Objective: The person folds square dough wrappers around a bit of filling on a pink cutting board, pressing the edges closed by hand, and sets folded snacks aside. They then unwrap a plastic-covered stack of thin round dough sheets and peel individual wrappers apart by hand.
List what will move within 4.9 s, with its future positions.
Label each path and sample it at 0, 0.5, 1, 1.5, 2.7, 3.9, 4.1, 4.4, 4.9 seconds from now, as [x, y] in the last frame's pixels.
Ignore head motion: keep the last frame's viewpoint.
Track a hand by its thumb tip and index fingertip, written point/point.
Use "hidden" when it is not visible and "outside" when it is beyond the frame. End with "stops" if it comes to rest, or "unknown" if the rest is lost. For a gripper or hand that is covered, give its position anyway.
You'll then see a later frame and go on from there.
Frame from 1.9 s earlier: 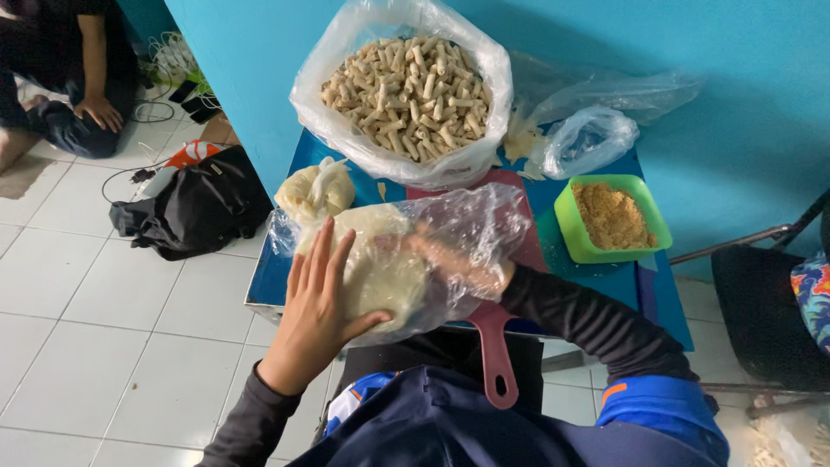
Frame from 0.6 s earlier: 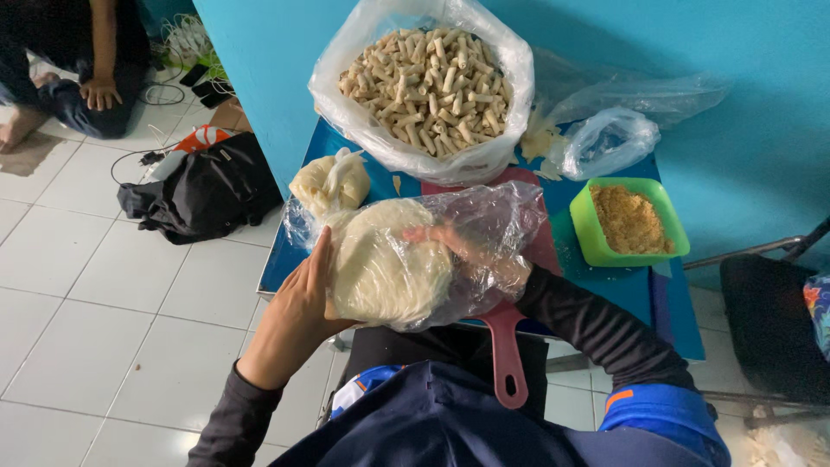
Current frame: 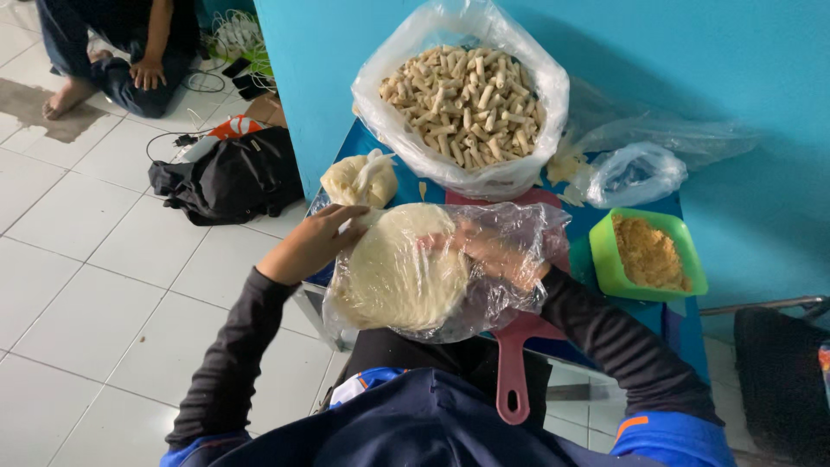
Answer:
stack of round dough wrappers: [409, 269] [413, 280] [416, 281] [432, 279] [547, 259] [599, 247] [624, 238] [531, 264] [507, 256]
clear plastic bag of dough wrappers: [428, 270] [423, 282] [424, 282] [416, 268] [398, 260] [376, 265] [381, 266] [402, 253] [402, 253]
left hand: [362, 230]/[368, 207] [368, 213]/[369, 206] [356, 203]/[346, 201] [343, 202]/[332, 199] [449, 292]/[443, 204] [329, 264]/[324, 270] [330, 282]/[318, 268] [363, 273]/[355, 254] [438, 305]/[449, 265]
right hand: [443, 239]/[438, 238] [467, 287]/[438, 261] [460, 249]/[446, 249] [472, 297]/[469, 267] [602, 250]/[591, 214] [665, 247]/[654, 215] [691, 248]/[681, 214] [574, 240]/[560, 217] [508, 244]/[507, 214]

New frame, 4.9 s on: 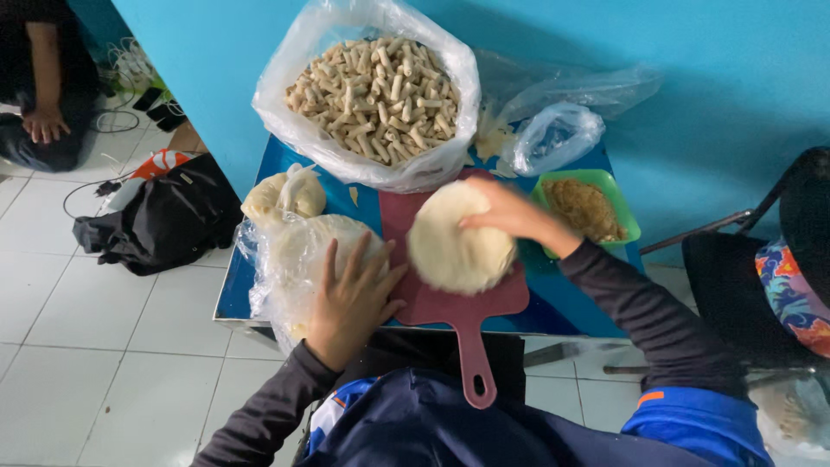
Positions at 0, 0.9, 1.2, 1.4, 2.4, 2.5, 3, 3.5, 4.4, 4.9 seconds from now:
stack of round dough wrappers: [460, 239] [503, 161] [493, 249] [481, 166] [556, 137] [559, 136] [583, 79] [479, 212] [432, 249] [419, 241]
left hand: [401, 303]/[403, 261] [407, 325]/[405, 286] [406, 324]/[404, 288] [406, 318]/[403, 290] [412, 165]/[414, 130] [406, 148]/[415, 119] [418, 192]/[420, 192] [439, 276]/[447, 252] [397, 257]/[403, 210] [383, 271]/[372, 208]
right hand: [458, 227]/[452, 198] [514, 164]/[514, 127] [496, 219]/[477, 187] [493, 173]/[495, 139] [587, 131]/[610, 86] [594, 129]/[617, 84] [642, 73]/[656, 31] [511, 199]/[516, 160] [439, 258]/[439, 245] [414, 320]/[428, 244]

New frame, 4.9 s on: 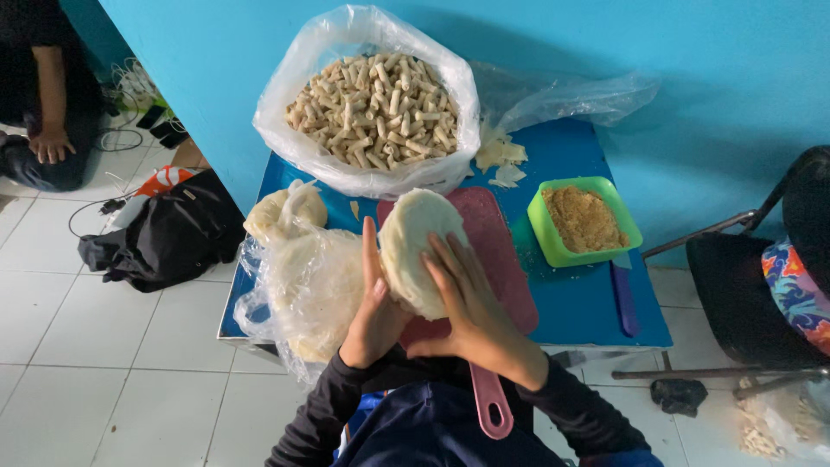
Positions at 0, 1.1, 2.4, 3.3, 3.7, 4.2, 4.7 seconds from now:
stack of round dough wrappers: [421, 253] [447, 273] [451, 281] [429, 274] [427, 275] [425, 278] [415, 273]
left hand: [387, 284]/[374, 221] [384, 262]/[425, 262] [392, 275]/[409, 255] [397, 278]/[401, 257] [403, 287]/[405, 262] [396, 293]/[410, 259] [391, 286]/[401, 252]
right hand: [419, 332]/[431, 257] [465, 232]/[476, 212] [468, 238]/[476, 215] [441, 273]/[450, 259] [410, 274]/[422, 254] [429, 259]/[432, 245] [441, 267]/[436, 253]

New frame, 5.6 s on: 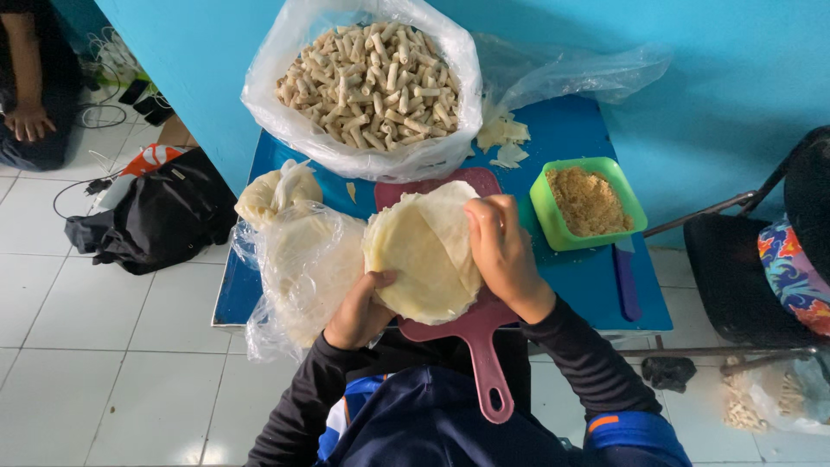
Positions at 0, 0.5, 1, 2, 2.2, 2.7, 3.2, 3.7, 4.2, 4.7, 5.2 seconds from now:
stack of round dough wrappers: [419, 259] [415, 257] [421, 257] [348, 236] [347, 234] [349, 234] [352, 235] stops
left hand: [388, 276]/[398, 233] [395, 280]/[390, 229] [387, 279]/[390, 231] [303, 273]/[316, 228] [301, 272]/[316, 225] [303, 269]/[320, 223] [308, 268]/[325, 223] stops
right hand: [471, 213]/[470, 203] [417, 240]/[443, 198] [464, 200]/[471, 193] [445, 259]/[427, 241] [448, 273]/[441, 246] [470, 261]/[459, 249] [467, 263]/[451, 251] [456, 253]/[459, 246] [461, 286]/[460, 279] [485, 263]/[477, 249] [481, 272]/[483, 265]

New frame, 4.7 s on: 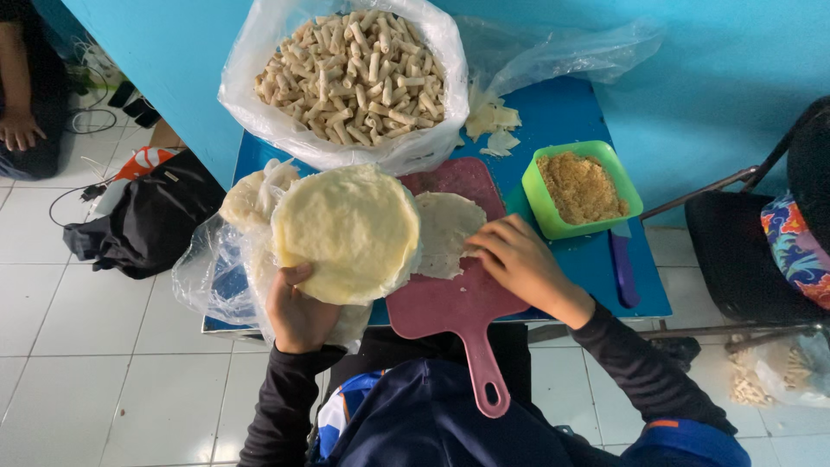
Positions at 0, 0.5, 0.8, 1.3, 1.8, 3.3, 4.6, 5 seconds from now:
stack of round dough wrappers: [346, 233] [348, 234] [348, 235] [350, 234] [351, 235] [385, 245] [401, 257] [402, 265]
thin round dough sheet: hidden hidden hidden hidden hidden [390, 233] [403, 237] [418, 231]
left hand: [303, 269]/[320, 223] [303, 269]/[321, 222] [304, 269]/[321, 221] [307, 269]/[325, 221] [308, 269]/[325, 222] [370, 271]/[360, 217] [381, 284]/[381, 229] [370, 264]/[383, 243]
right hand: [481, 254]/[472, 241] [477, 264]/[478, 256] [478, 276]/[478, 266] [481, 299]/[473, 288] [489, 300]/[481, 295] [403, 272]/[400, 263] [393, 215]/[408, 209] [410, 205]/[420, 198]

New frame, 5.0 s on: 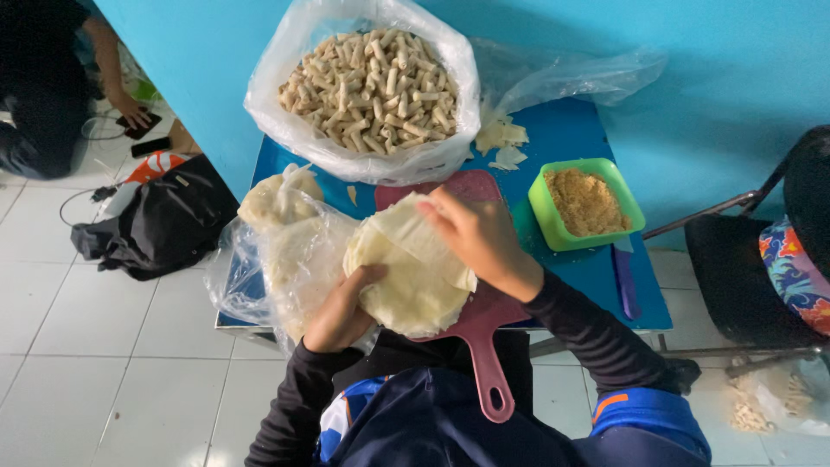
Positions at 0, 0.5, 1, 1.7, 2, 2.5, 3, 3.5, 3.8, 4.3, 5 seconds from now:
stack of round dough wrappers: [409, 272] [402, 271] [363, 239] [352, 239] [356, 239] [359, 240] [365, 240] [381, 244] [388, 248] [391, 251] [395, 252]
thin round dough sheet: [428, 237] [487, 206] [513, 179] [451, 236] [455, 239] [454, 244] [457, 244] [471, 229] stops
left hand: [378, 270]/[390, 250] [365, 275]/[381, 247] [320, 259]/[336, 231] [310, 260]/[325, 228] [313, 261]/[327, 228] [316, 261]/[331, 228] [323, 262]/[339, 229] [339, 260]/[361, 236] [334, 259]/[380, 242] [369, 277]/[367, 231] [377, 277]/[360, 232]
right hand: [420, 212]/[430, 206] [516, 155]/[505, 160] [538, 134]/[521, 135] [430, 282]/[434, 267] [448, 285]/[447, 262] [484, 270]/[479, 259] [496, 270]/[490, 262] [411, 304]/[407, 285] [394, 290]/[397, 280] [422, 239]/[406, 228] [380, 275]/[390, 247]

